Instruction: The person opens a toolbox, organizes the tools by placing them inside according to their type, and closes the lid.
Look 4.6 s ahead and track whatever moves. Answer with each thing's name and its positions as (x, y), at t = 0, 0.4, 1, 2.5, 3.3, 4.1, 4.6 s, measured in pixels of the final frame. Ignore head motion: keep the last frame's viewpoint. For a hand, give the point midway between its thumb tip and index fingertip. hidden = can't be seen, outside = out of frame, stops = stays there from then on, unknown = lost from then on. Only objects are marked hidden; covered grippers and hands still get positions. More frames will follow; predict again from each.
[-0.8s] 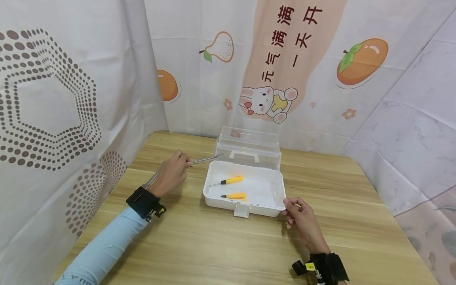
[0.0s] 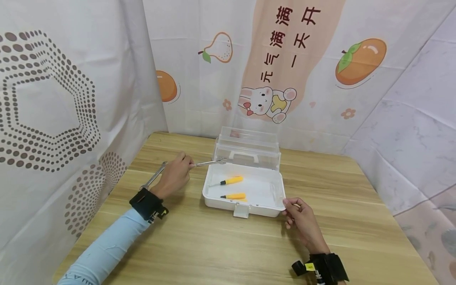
silver open-ended wrench: (208, 162) (209, 163) (214, 163) (233, 163) (238, 166) stops
left hand: (195, 166) (197, 165) (203, 165) (222, 163) (229, 166) (180, 170) (153, 188)

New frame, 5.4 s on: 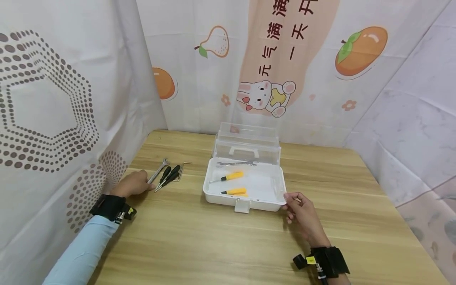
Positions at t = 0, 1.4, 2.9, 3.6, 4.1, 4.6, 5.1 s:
silver open-ended wrench: (155, 174) (161, 164) (169, 162) (173, 162) (174, 161) (178, 157) (178, 157)
left hand: (152, 188) (155, 175) (160, 171) (162, 171) (163, 169) (168, 166) (168, 165)

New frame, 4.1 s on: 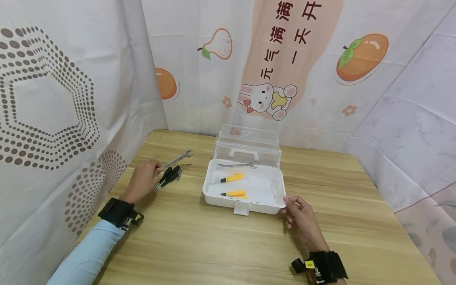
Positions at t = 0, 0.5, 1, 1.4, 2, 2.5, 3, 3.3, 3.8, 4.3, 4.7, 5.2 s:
silver open-ended wrench: (174, 162) (178, 158) (179, 158) (179, 158) (179, 158) (180, 157) (182, 158) (182, 157) (186, 156) (191, 155) (196, 156) (204, 158)
left hand: (163, 170) (168, 166) (168, 166) (168, 165) (168, 165) (170, 164) (171, 165) (172, 164) (176, 163) (181, 162) (185, 163) (192, 164)

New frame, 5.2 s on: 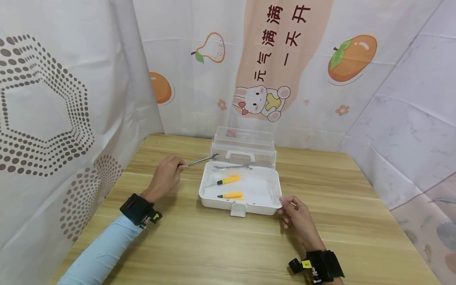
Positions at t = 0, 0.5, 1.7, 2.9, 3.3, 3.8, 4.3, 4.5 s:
silver open-ended wrench: (199, 161) (204, 162) (215, 162) (227, 163) (231, 163) stops
left hand: (187, 166) (192, 167) (204, 165) (217, 163) (221, 163) (224, 165) (218, 163) (202, 169)

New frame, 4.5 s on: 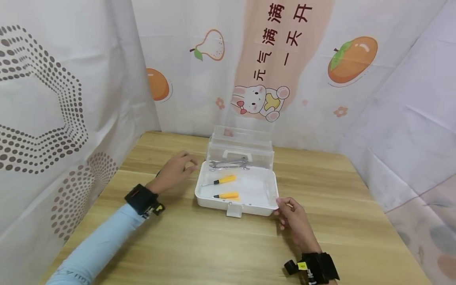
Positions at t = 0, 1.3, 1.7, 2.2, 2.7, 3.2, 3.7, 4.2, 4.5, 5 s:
silver hex key: hidden (173, 176) (174, 178) (176, 178) (178, 179) (181, 183) (175, 172) (181, 166) stops
left hand: (200, 168) (173, 186) (176, 188) (181, 184) (177, 178) (176, 185) (177, 176) (181, 169) stops

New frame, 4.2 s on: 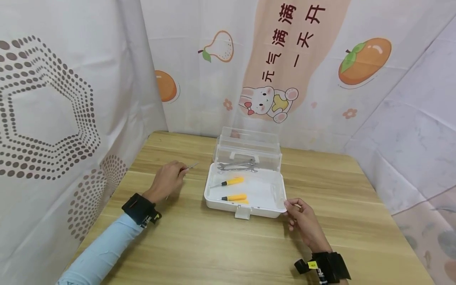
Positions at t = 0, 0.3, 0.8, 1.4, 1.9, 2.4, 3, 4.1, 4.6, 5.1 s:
silver hex key: (190, 168) (191, 168) (192, 167) (195, 167) (198, 165) (201, 164) (205, 162) (210, 158) stops
left hand: (190, 171) (191, 171) (191, 171) (195, 171) (196, 170) (199, 168) (203, 166) (208, 162) (209, 160) (211, 159)

